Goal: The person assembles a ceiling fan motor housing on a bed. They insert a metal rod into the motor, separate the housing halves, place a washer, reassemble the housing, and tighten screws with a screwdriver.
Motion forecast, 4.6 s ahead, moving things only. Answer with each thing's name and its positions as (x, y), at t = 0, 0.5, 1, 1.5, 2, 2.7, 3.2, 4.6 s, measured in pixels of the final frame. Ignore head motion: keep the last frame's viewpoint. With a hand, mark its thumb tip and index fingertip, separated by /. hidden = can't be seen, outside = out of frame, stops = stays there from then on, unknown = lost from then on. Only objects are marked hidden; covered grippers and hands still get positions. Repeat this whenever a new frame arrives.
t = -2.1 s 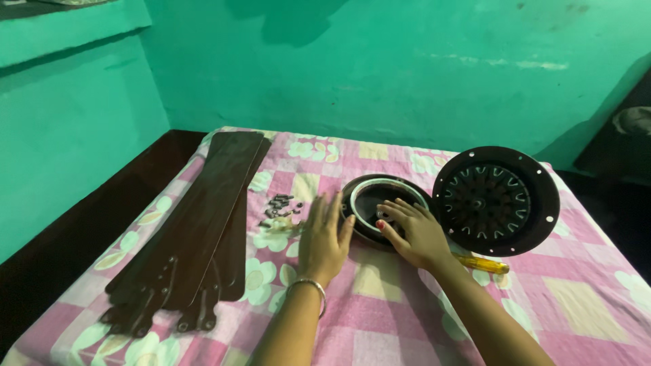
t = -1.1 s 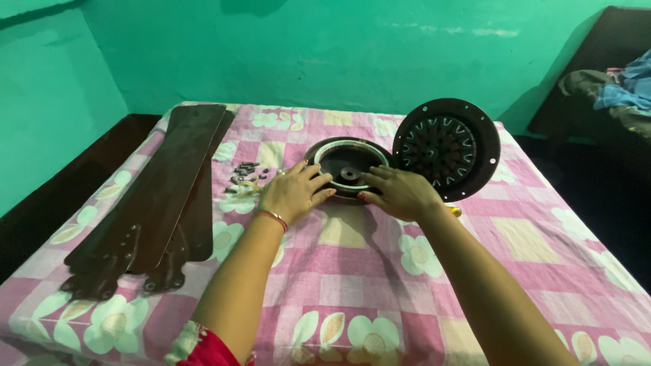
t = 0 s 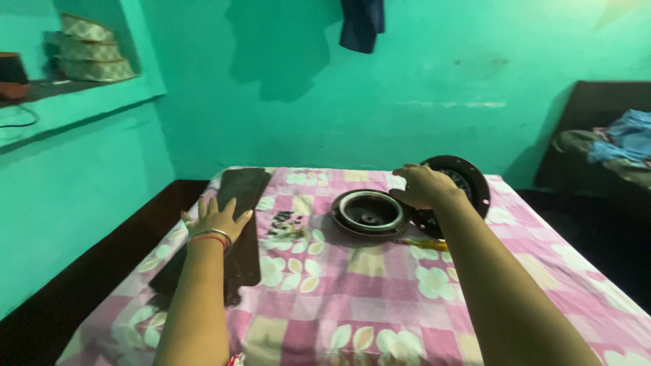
left hand: (250, 213)/(232, 198) (179, 237)/(156, 222) (211, 225)/(186, 208) (321, 189)/(296, 166) (405, 205)/(380, 177) (309, 250)/(291, 224) (284, 255)/(269, 237) (267, 229)/(264, 227)
right hand: (392, 194)/(395, 172) (283, 205)/(282, 181) (319, 197)/(319, 169) (431, 187)/(435, 161) (489, 201)/(511, 167) (414, 238)/(453, 218) (319, 248)/(333, 215) (292, 248)/(285, 228)

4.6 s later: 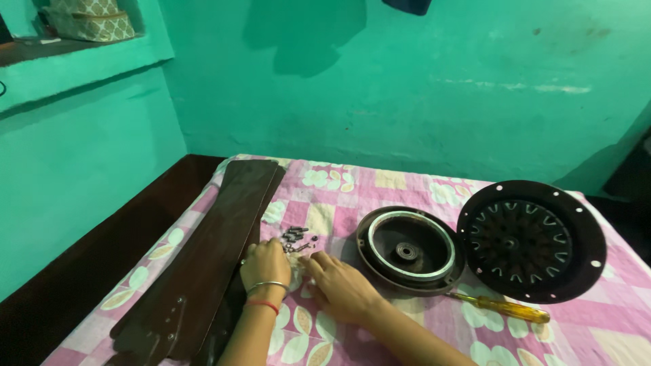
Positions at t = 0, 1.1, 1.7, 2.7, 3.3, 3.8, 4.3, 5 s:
left hand: (282, 253)/(278, 250) (299, 255)/(297, 248) (295, 251)/(293, 247) (309, 267)/(313, 261) (306, 264)/(315, 256) (312, 260)/(315, 255) (336, 255)/(342, 243) (354, 284)/(350, 274)
right hand: (312, 290)/(304, 258) (329, 281)/(314, 258) (337, 290)/(317, 257) (333, 285)/(317, 255) (323, 281)/(318, 254) (347, 263)/(351, 235) (537, 230)/(547, 220) (546, 244)/(576, 227)

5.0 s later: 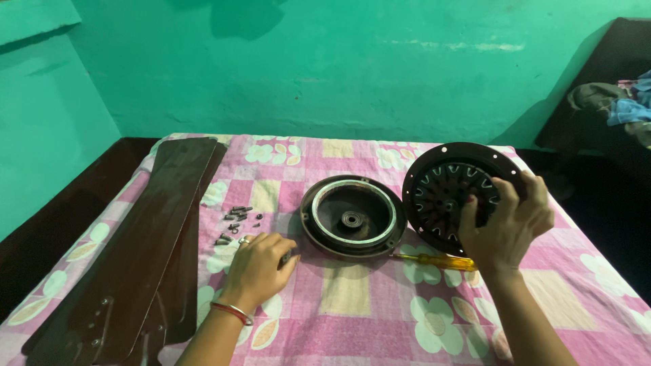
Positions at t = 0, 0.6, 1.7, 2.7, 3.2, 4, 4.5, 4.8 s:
left hand: (297, 258)/(293, 248) (302, 244)/(294, 232) (304, 213)/(301, 204) (327, 206)/(319, 190) (408, 246)/(405, 217) (451, 202)/(450, 196) (433, 201)/(436, 193) (438, 202)/(430, 186)
right hand: (473, 198)/(498, 180) (400, 255)/(397, 241) (373, 264)/(392, 243) (498, 193)/(508, 191) (504, 219)/(495, 218) (483, 183)/(469, 188) (526, 153)/(503, 171) (542, 145)/(514, 168)

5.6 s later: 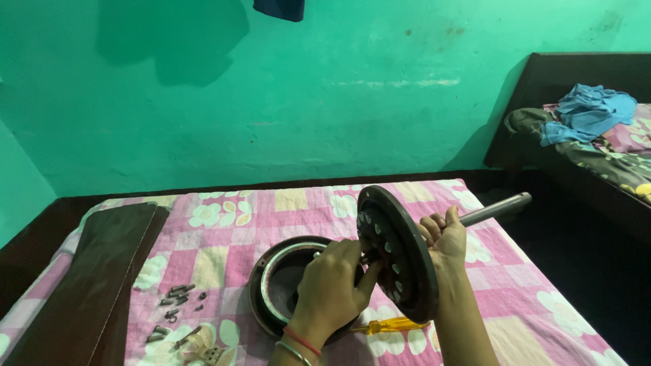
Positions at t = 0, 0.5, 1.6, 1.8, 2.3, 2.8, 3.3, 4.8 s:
dark fan motor half with stator coils and metal shaft: (397, 254) (402, 262) (418, 254) (418, 253) (414, 251) (421, 253) (406, 242) (401, 241)
left hand: (376, 266)/(366, 257) (378, 273)/(367, 262) (423, 296)/(429, 221) (434, 297)/(417, 209) (439, 253)/(370, 217) (398, 285)/(440, 233) (427, 281)/(370, 200) (428, 258)/(367, 199)
right hand: (456, 205)/(444, 225) (446, 219)/(441, 238) (430, 228)/(417, 229) (431, 229)/(416, 224) (434, 228)/(413, 213) (427, 237)/(412, 221) (402, 237)/(398, 216) (420, 230)/(399, 215)

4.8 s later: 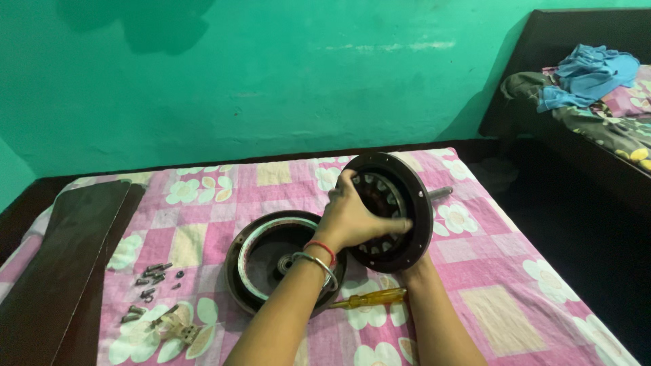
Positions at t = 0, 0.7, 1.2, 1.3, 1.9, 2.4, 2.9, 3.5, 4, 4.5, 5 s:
dark bowl-shaped motor cover with silver ring: (284, 263) (284, 263) (284, 263) (284, 263) (284, 263) (284, 263) (277, 262) (278, 263) (263, 262) (277, 294) (274, 300)
left hand: (408, 229)/(348, 171) (387, 268)/(389, 174) (398, 240)/(340, 166) (397, 241)/(340, 167) (347, 256)/(311, 189) (263, 258)/(229, 214) (250, 258)/(237, 239) (247, 261)/(231, 236) (173, 256)/(211, 236) (186, 260)/(205, 288) (197, 262)/(209, 237)
right hand: (402, 200)/(382, 187) (395, 218)/(376, 198) (397, 218)/(379, 212) (391, 223)/(379, 214) (476, 139)/(441, 164) (318, 141)/(336, 113) (280, 252)/(303, 220) (321, 238)/(341, 227) (358, 234)/(323, 229) (373, 221)/(351, 234) (312, 242)/(305, 247)

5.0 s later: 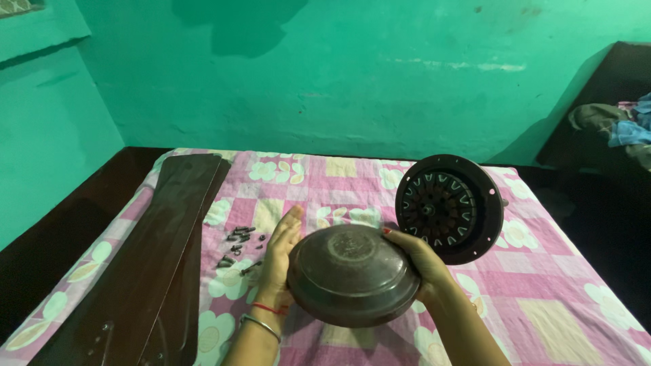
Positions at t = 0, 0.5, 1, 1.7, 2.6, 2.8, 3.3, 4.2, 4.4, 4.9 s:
dark bowl-shaped motor cover with silver ring: (353, 273) (359, 270) (357, 250) (355, 252) (349, 247) stops
yellow-handled screwdriver: (450, 295) (450, 295) (450, 295) (450, 295) (450, 295) (450, 295) (450, 295) (450, 286) (447, 269) (426, 194)
left hand: (290, 229)/(299, 210) (299, 228)/(321, 241) (296, 216)/(315, 222) (301, 228)/(316, 214) (290, 226)/(297, 212) (292, 223)/(299, 209) (296, 227)/(301, 212) (300, 237)/(299, 223) stops
right hand: (389, 229)/(380, 233) (404, 224)/(392, 215) (412, 205)/(390, 221) (432, 239)/(400, 229) (404, 223)/(381, 226) (405, 221)/(380, 228) (392, 227)/(381, 237) (463, 288)/(464, 267) (471, 261)/(471, 243) (438, 183)/(456, 160)

